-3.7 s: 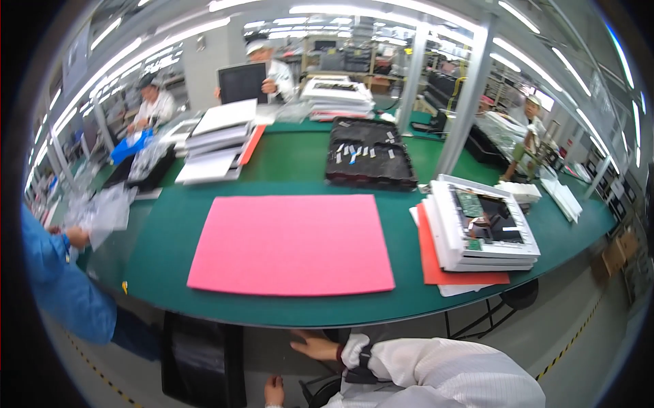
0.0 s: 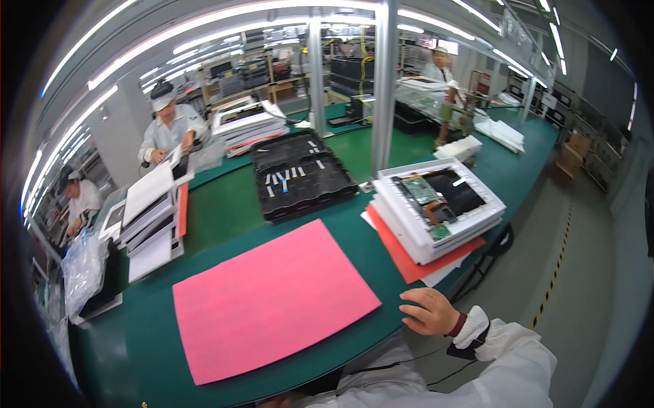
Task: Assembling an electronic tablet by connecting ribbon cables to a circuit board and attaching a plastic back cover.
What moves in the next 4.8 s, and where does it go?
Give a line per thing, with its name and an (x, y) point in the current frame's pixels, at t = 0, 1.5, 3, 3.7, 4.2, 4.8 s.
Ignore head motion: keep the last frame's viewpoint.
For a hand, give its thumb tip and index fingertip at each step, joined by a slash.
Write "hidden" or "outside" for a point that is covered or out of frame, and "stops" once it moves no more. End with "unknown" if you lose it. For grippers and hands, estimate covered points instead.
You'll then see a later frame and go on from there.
white tablet assembly with circuit board: (441, 200) (444, 197) (441, 200) (443, 202) (442, 198) (453, 189)
right hand: (405, 319)/(402, 306) (433, 250)/(433, 242) (437, 256)/(443, 247) (457, 259)/(454, 260) (477, 242)/(452, 243) (507, 228)/(481, 215)

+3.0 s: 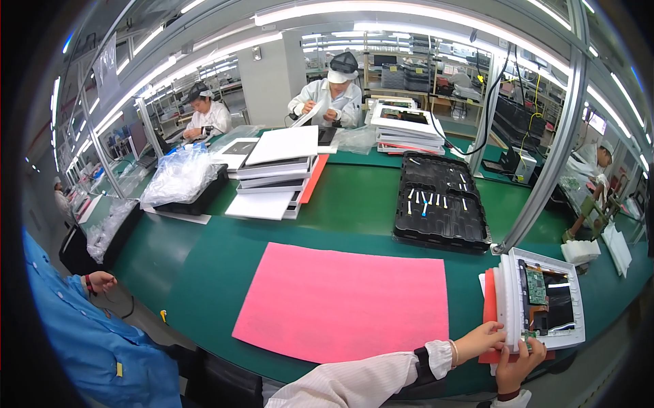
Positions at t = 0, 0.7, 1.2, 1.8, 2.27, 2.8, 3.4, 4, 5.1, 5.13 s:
white tablet assembly with circuit board: (546, 298) (546, 301) (548, 297) (560, 294) (469, 317) (352, 306) (353, 310) (355, 310) (386, 316) (385, 316)
left hand: (506, 331)/(504, 328) (523, 333)/(518, 328) (529, 330)/(525, 321) (517, 329)/(520, 312) (380, 348)/(398, 321) (267, 333)/(282, 311) (281, 333)/(281, 307) (281, 325)/(284, 307) (312, 366)/(308, 328) (312, 364)/(308, 329)
right hand: (512, 349)/(523, 344) (524, 361)/(521, 359) (548, 356)/(530, 345) (576, 356)/(566, 331) (549, 344)/(537, 330) (429, 331)/(428, 318) (422, 343)/(437, 317) (412, 377)/(418, 337) (443, 364)/(450, 324) (442, 364)/(447, 325)

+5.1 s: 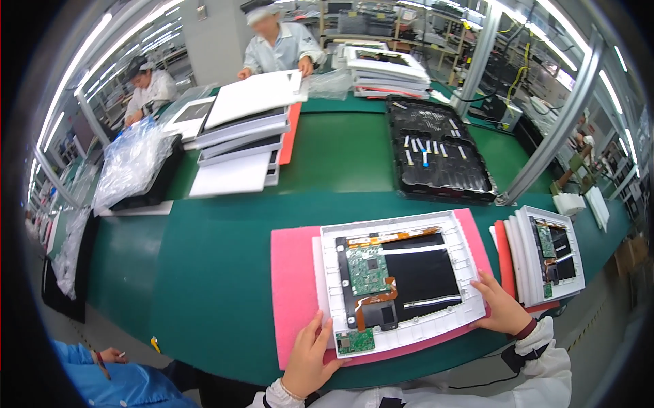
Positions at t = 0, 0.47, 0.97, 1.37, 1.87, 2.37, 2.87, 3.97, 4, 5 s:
left hand: (342, 356)/(330, 320) (342, 360)/(325, 321) (317, 354)/(310, 337) (316, 356)/(313, 343) (318, 358)/(316, 347) (319, 358)/(318, 349) (319, 357)/(319, 349) (320, 358)/(321, 353) (320, 358)/(321, 353) (312, 349)/(306, 335)
right hand: (471, 324)/(472, 284) (491, 231)/(490, 218) (442, 176)/(442, 177) (416, 163)/(420, 166) (413, 160)/(421, 167) (417, 161)/(423, 164) (417, 162)/(426, 162) (418, 160)/(425, 159) (418, 160)/(425, 159) (422, 172)/(424, 179)

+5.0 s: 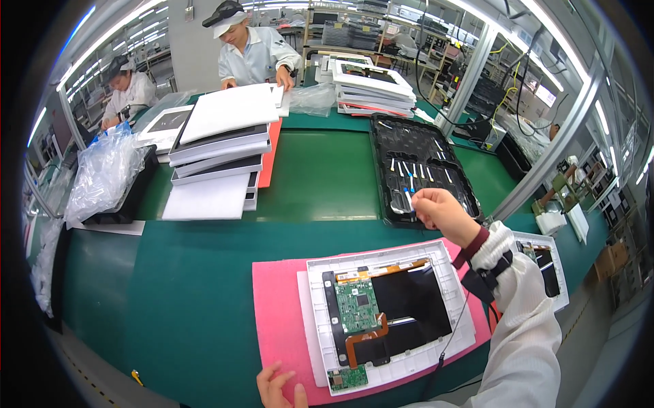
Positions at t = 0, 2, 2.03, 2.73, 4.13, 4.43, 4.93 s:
white ribbon cable with blue tips: (410, 201) (380, 383) (381, 382) (397, 338) (392, 340) (392, 339) (391, 356)
left hand: (303, 385)/(295, 373) (372, 387)/(370, 381) (372, 388)/(370, 381) (366, 345)/(374, 327) (370, 349)/(375, 330) (368, 350)/(375, 329) (383, 364)/(383, 352)
right hand: (413, 202)/(415, 209) (382, 386)/(380, 376) (382, 385)/(380, 376) (396, 342)/(404, 338) (392, 350)/(399, 343) (392, 349)/(400, 342) (394, 363)/(398, 353)

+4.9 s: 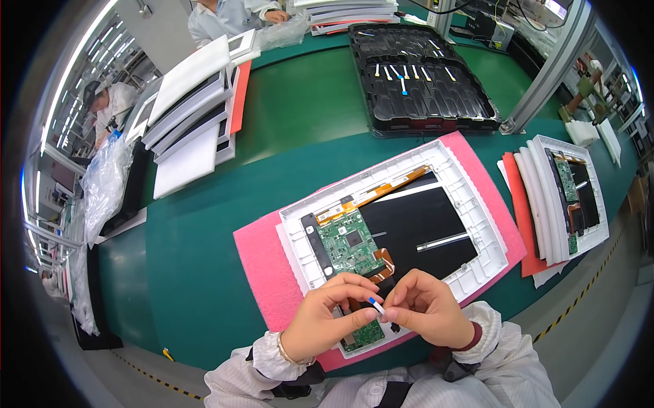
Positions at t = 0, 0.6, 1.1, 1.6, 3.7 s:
white ribbon cable with blue tips: (379, 308) (377, 321) (404, 292) (389, 284) hidden
left hand: (375, 315)/(378, 300) (373, 328)/(378, 299) (364, 317)/(371, 284) (361, 321)/(375, 288) unknown
right hand: (387, 315)/(394, 301) (384, 323)/(373, 319) (405, 295)/(404, 296) (390, 287)/(388, 293) unknown

